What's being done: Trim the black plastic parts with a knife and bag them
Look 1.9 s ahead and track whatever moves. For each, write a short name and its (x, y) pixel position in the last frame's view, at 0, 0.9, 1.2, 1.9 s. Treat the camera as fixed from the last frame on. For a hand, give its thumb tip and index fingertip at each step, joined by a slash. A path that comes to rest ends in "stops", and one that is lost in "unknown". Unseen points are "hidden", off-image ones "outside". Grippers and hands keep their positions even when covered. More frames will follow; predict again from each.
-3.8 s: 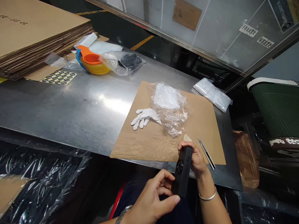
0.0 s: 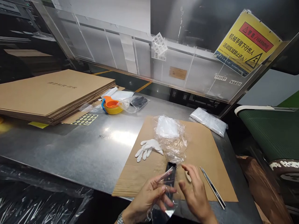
black plastic housing: (170, 182) (169, 177) (168, 179) (162, 199)
small clear plastic bag: (164, 194) (167, 188) (156, 181) (152, 169)
left hand: (169, 186)/(172, 172) (161, 190)/(159, 197) (144, 180)/(150, 176) (149, 181)/(154, 178)
right hand: (177, 185)/(177, 170) (172, 185)/(177, 194) (166, 190)/(167, 191) (166, 194)/(167, 206)

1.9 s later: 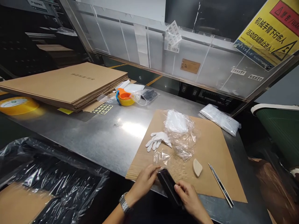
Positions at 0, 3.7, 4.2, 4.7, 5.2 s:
black plastic housing: hidden hidden (174, 190) (172, 192) (165, 181)
beige wedge sponge: (198, 167) (204, 164) (181, 188) (183, 184) hidden
right hand: (175, 184)/(174, 195) (200, 171)/(196, 162) (189, 198)/(184, 177) (185, 200)/(179, 176) unknown

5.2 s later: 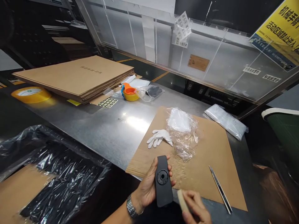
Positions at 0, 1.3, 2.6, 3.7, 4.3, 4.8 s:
black plastic housing: (163, 181) (171, 195) (173, 200) (163, 185) (159, 174) (156, 173)
beige wedge sponge: hidden (174, 199) (198, 172) stops
utility knife: (221, 190) (221, 190) (221, 190) (219, 186) (185, 210) (174, 223)
left hand: (161, 161)/(170, 159) (174, 168)/(182, 169) (179, 195)/(178, 174) (160, 164)/(170, 164) (153, 156)/(159, 150) (147, 157)/(152, 147)

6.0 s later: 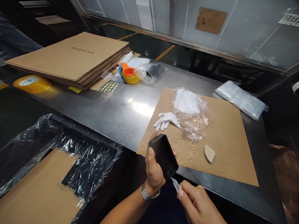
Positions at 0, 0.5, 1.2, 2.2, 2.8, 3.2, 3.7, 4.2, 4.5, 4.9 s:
black plastic housing: (164, 156) (162, 156) (154, 157) (161, 155) (165, 158) (165, 158) (165, 159) (166, 160) stops
utility knife: (185, 200) (184, 200) (183, 196) (197, 191) stops
left hand: (150, 146)/(154, 132) (147, 149)/(152, 132) (137, 156)/(139, 138) (147, 145)/(151, 133) (152, 144)/(157, 131) (152, 145)/(157, 132) (155, 145)/(159, 132) (157, 143)/(160, 134) (162, 142)/(167, 137) (163, 143)/(168, 138)
right hand: (178, 191)/(183, 206) (176, 190)/(180, 207) (184, 190)/(177, 178) (193, 185)/(187, 173) (192, 189)/(188, 174) (191, 187)/(188, 173) (191, 188)/(187, 173) (192, 187)/(187, 174) (193, 185)/(192, 190) (194, 187)/(190, 184)

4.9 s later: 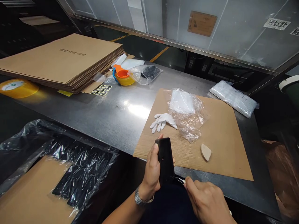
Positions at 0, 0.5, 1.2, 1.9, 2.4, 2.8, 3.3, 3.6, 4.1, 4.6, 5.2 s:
black plastic housing: (165, 161) (167, 159) (175, 163) (176, 164) (177, 168) (176, 165) (176, 165) (177, 167) (175, 164) (177, 168) (179, 170)
utility knife: (196, 190) (190, 210) (224, 170) stops
left hand: (159, 144)/(164, 139) (160, 143)/(164, 134) (171, 145)/(181, 150) (170, 145)/(181, 149) (171, 148)/(173, 140) (170, 146)/(173, 140) (172, 146)/(180, 144) (171, 147)/(175, 141) (169, 145)/(179, 144) (174, 149)/(186, 159) (177, 150)/(188, 163)
right hand: (190, 186)/(187, 183) (182, 193)/(180, 216) (207, 174)/(201, 166) (195, 189)/(190, 196) (181, 188)/(189, 197) (186, 188)/(186, 196) (186, 183)/(188, 194) (182, 189)/(189, 195) (183, 187)/(186, 197) (185, 194)/(182, 198) (190, 192)/(184, 192)

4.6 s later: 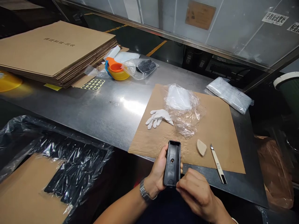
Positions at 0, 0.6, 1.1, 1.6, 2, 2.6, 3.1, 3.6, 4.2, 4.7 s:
black plastic housing: (172, 164) (174, 165) (179, 176) (181, 191) (181, 193) (181, 196) (182, 191) (183, 192) (180, 176) (181, 180)
left hand: (169, 145)/(181, 155) (172, 146)/(183, 158) (182, 154)/(186, 166) (189, 167)/(195, 178) (189, 168)/(197, 183) (191, 171)/(195, 185) (189, 164)/(185, 176) (182, 165)/(196, 191) (178, 155)/(184, 153) (184, 158)/(187, 156)
right hand: (180, 188)/(176, 192) (185, 186)/(178, 186) (181, 199)/(184, 207) (177, 212)/(177, 216) (178, 220)/(181, 220) (178, 217)/(182, 216) (172, 204)/(180, 188) (189, 168)/(186, 161) (182, 181)/(183, 163) (189, 162)/(188, 171)

